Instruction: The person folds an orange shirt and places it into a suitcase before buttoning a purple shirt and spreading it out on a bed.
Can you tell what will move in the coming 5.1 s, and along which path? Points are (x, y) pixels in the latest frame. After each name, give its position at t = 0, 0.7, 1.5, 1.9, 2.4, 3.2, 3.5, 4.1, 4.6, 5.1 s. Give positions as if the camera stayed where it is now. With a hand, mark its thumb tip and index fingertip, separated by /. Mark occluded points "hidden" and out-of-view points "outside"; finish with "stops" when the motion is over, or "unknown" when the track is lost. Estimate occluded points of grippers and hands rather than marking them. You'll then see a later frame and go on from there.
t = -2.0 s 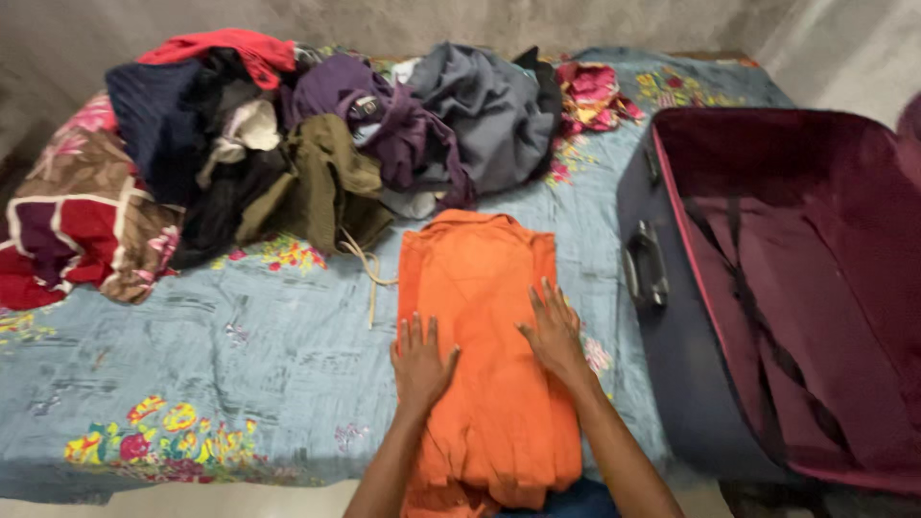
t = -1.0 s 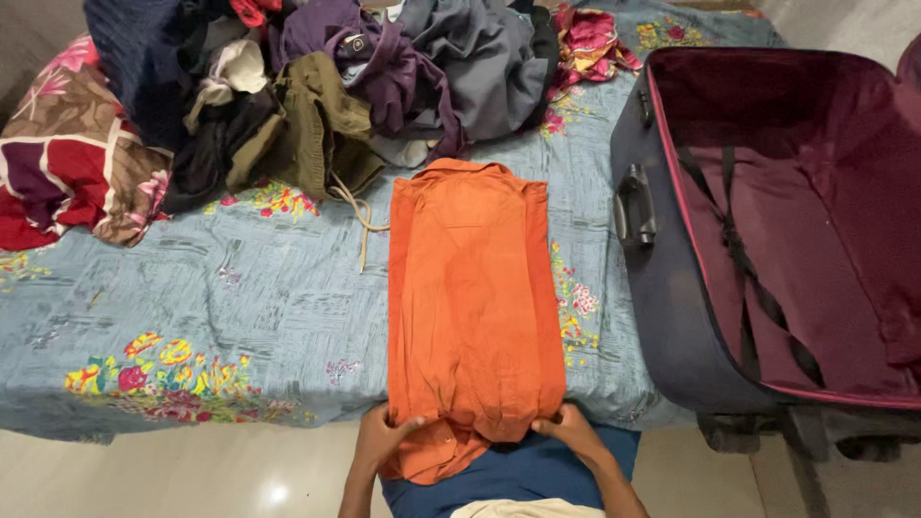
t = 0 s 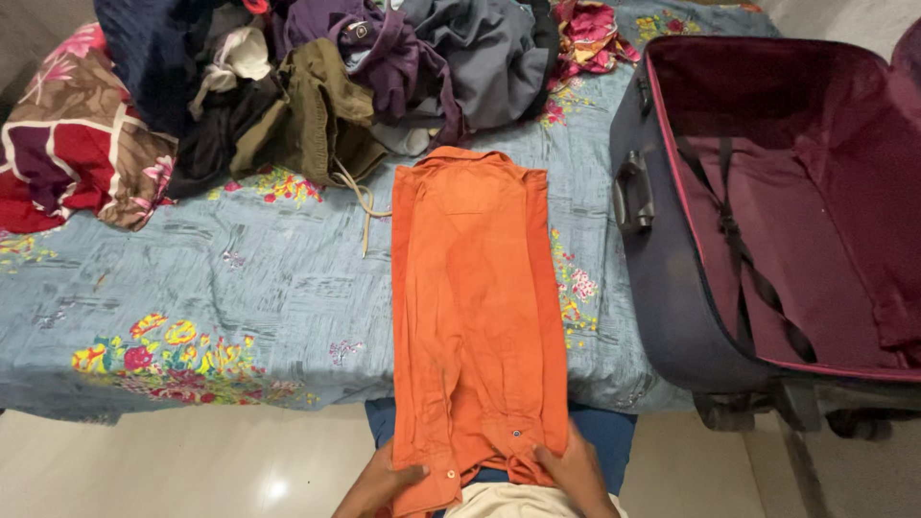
orange button-up shirt: (476, 317) (477, 318) (472, 258) (473, 261) (473, 263) (470, 254) (468, 257) (467, 257) (467, 248) (464, 249)
left hand: (425, 474)/(421, 434) (404, 429)/(417, 422) (409, 289)/(409, 268) (434, 295)/(441, 283) (433, 269)/(431, 256) (429, 290)/(437, 267) (439, 279)/(442, 271) (420, 266)/(411, 258) (436, 330)/(398, 318) (394, 335)/(387, 340)
right hand: (538, 450)/(555, 419) (593, 427)/(561, 408) (544, 281)/(539, 244) (516, 254)/(518, 251) (503, 249)/(505, 225) (499, 251)/(500, 245) (468, 282)/(469, 268) (467, 246)/(478, 246) (450, 253)/(455, 226) (463, 240)/(464, 230)

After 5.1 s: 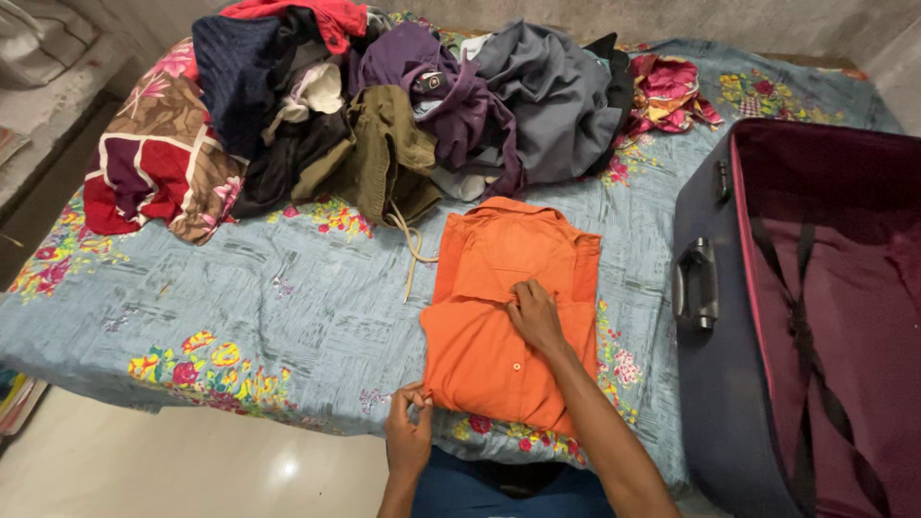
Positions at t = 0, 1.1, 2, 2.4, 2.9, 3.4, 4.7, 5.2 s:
left hand: (427, 400)/(419, 403) (441, 327)/(423, 316) (466, 303)/(463, 281) (485, 326)/(482, 293) (483, 315)/(453, 322) (455, 310)/(429, 300) (434, 404)/(423, 377) (434, 403)/(429, 391)
right hand: (512, 303)/(515, 292) (571, 324)/(587, 315) (569, 312)/(580, 296) (563, 327)/(568, 303) (568, 316)/(573, 317) (597, 320)/(619, 308) (453, 295)/(466, 276) (564, 331)/(581, 318)

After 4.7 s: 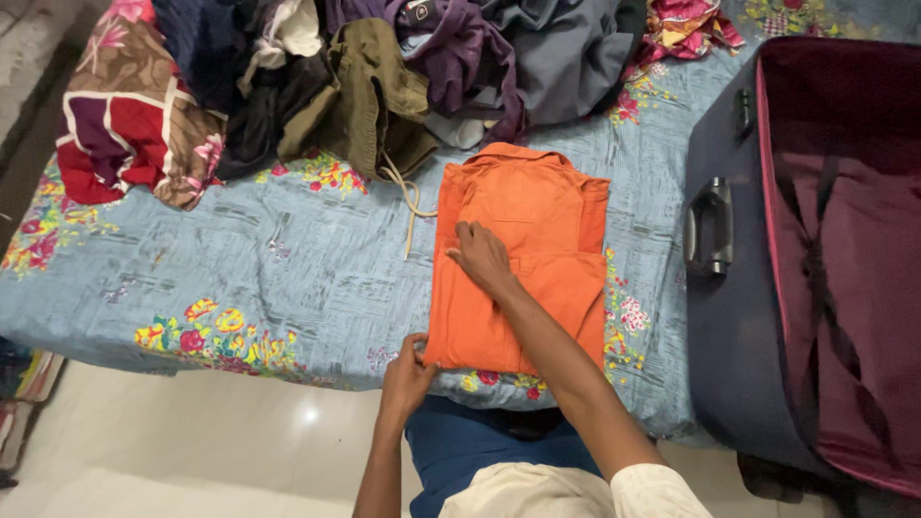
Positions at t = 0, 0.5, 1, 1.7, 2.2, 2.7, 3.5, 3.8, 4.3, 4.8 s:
orange button-up shirt: (520, 262) (510, 265) (517, 272) stops
left hand: (437, 364)/(423, 337) (436, 363)/(431, 351) (427, 372)/(422, 358) (420, 376)/(413, 377) (474, 314)/(447, 279) (492, 311)/(472, 276) (501, 287)/(502, 275) (505, 282)/(503, 274) (507, 282)/(503, 269) (559, 282)/(551, 267)
right hand: (448, 253)/(461, 232) (566, 283)/(582, 269) (581, 338)/(601, 337) (580, 356)/(599, 345) (541, 327)/(567, 285) (542, 320)/(561, 284) (519, 276)/(521, 269) (517, 276)/(520, 270) (554, 279)/(562, 256) (585, 307)/(595, 307)

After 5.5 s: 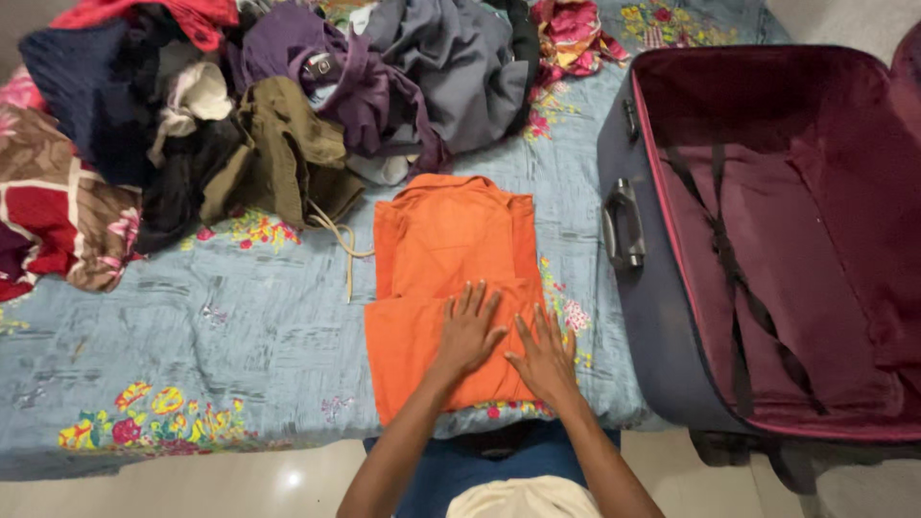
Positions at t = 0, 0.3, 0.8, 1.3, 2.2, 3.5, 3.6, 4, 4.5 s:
orange button-up shirt: (456, 299) (452, 294) (456, 291) (458, 293) (466, 304) (463, 276) (461, 277) stops
left hand: (503, 328)/(495, 290) (418, 358)/(402, 336) (409, 420)/(377, 379) (390, 420)/(391, 381) (371, 335)/(370, 335) (465, 258)/(434, 222) (459, 254)/(422, 222) (406, 259)/(372, 234) (375, 322)/(369, 319)
right hand: (507, 357)/(520, 316) (535, 382)/(549, 346) (546, 406)/(542, 371) (558, 384)/(549, 372) (579, 325)/(580, 322) (471, 267)/(483, 231) (473, 270)/(484, 235) (473, 265)/(485, 229) (458, 277)/(460, 259)

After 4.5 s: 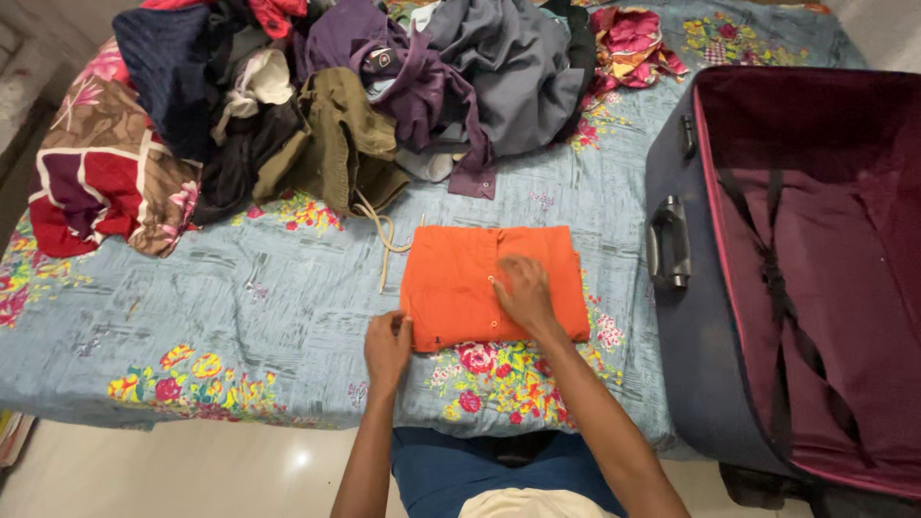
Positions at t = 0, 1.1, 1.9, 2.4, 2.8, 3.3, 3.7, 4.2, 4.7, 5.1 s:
orange button-up shirt: (492, 285) (499, 282) (506, 285) (495, 282) (495, 285) (497, 286) (498, 282) (512, 283) (506, 309) (505, 308)
left hand: (407, 319)/(402, 315) (421, 298)/(421, 302) (429, 303)/(409, 276) (491, 279)/(459, 246) (490, 285)/(460, 253) (446, 251)/(409, 251) (451, 255)/(433, 248) (435, 326)/(430, 294) (426, 346)/(416, 319) (434, 335)/(435, 312)
right hand: (495, 284)/(499, 265) (426, 296)/(427, 290) (429, 298)/(426, 271) (504, 294)/(519, 255) (508, 292)/(523, 257) (553, 259)/(576, 253) (553, 260)/(555, 246) (612, 302)/(597, 277) (590, 345)/(591, 314) (584, 330)/(582, 320)

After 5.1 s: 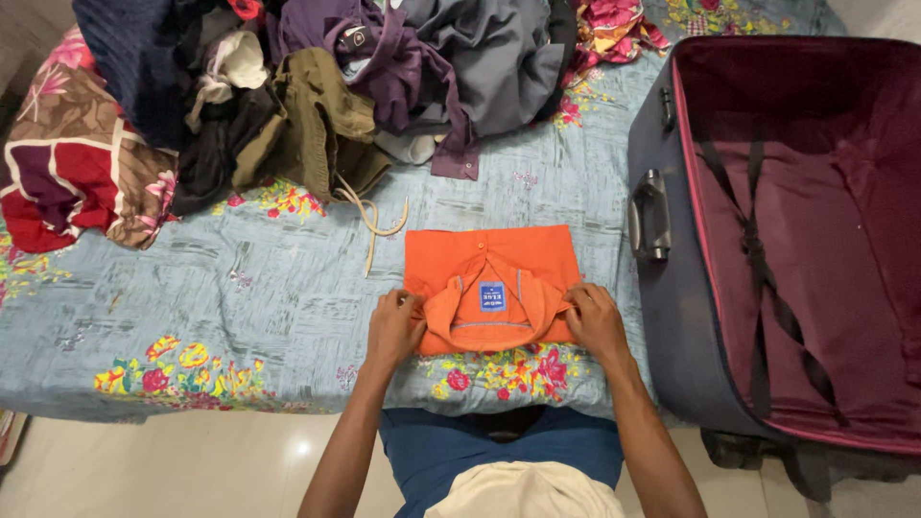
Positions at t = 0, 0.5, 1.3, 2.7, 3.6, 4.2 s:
left hand: (423, 319)/(422, 297) (417, 329)/(416, 314) (466, 311)/(445, 292) (480, 314)/(477, 310) (479, 326)/(479, 316) (415, 319)/(403, 301)
right hand: (571, 307)/(569, 298) (579, 321)/(575, 310) (543, 309)/(554, 288) (491, 325)/(489, 319) (491, 332)/(490, 324) (550, 334)/(546, 306)

